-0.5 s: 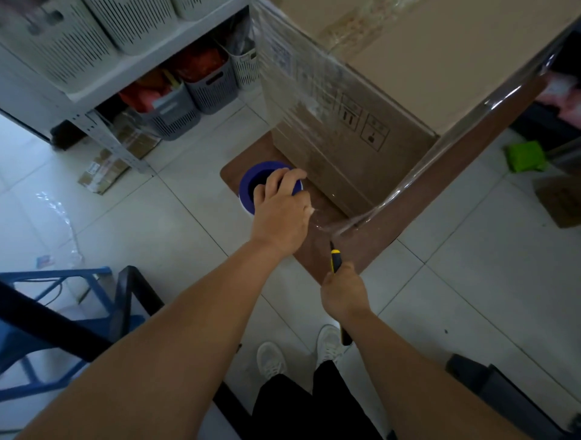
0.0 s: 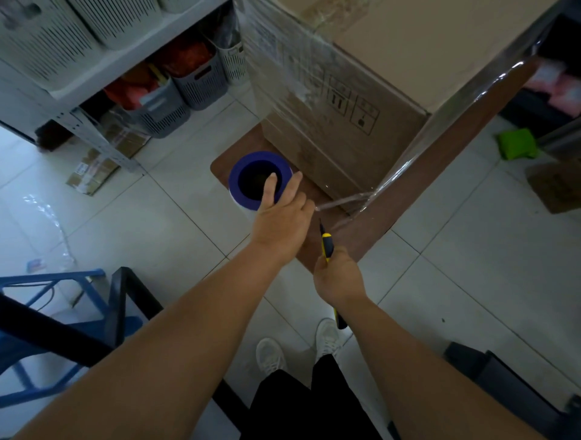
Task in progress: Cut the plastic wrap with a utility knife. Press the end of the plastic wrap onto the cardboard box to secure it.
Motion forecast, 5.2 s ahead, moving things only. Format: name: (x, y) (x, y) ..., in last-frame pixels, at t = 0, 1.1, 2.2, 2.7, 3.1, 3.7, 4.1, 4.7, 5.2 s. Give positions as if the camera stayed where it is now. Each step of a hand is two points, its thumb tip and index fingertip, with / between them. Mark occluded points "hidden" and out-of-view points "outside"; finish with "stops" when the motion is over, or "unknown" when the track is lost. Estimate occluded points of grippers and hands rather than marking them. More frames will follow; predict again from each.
plastic wrap roll with blue core: (259, 184) (254, 167) (242, 170) (237, 171) (242, 166) (257, 160) (221, 157) (238, 166) (238, 166)
yellow and black utility knife: (330, 263) (317, 277) (295, 254) (298, 280) (294, 250) (285, 156) (355, 26) (393, 43) (398, 41)
end of clear plastic wrap: (347, 201) (347, 201) (347, 201) (347, 201) (347, 201) (347, 201) (347, 201) (347, 201) (340, 217)
left hand: (302, 214)/(307, 198) (263, 205)/(275, 192) (242, 186)/(240, 187) (228, 175)/(226, 177) (237, 185)/(254, 169) (253, 149)/(238, 115) (281, 130)/(266, 108) (323, 169)/(306, 138) (334, 232)/(319, 193)
right hand: (323, 256)/(328, 255) (311, 268)/(314, 268) (289, 244)/(294, 241) (289, 266)/(287, 265) (279, 233)/(288, 234) (266, 149)/(276, 148) (323, 7)/outside (354, 62)/(368, 19) (358, 232)/(359, 223)

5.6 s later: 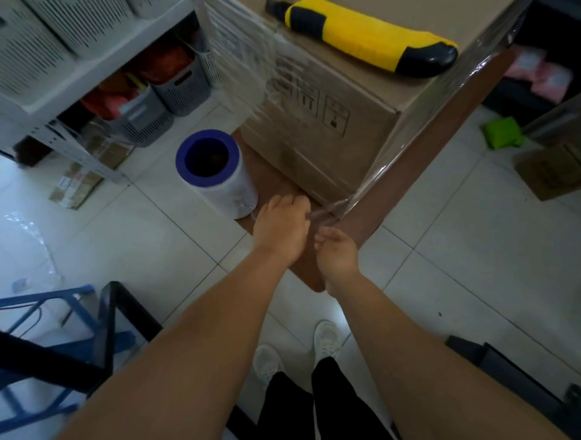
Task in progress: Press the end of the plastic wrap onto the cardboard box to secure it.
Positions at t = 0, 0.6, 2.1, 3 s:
end of clear plastic wrap: (321, 215) (311, 188) hidden hidden
left hand: (308, 214)/(306, 204) (299, 170)/(300, 171) (264, 209)/(262, 192) (268, 201)/(259, 188)
right hand: (322, 251)/(316, 236) (301, 221)/(306, 201) (327, 198)/(293, 190) (315, 201)/(300, 200)

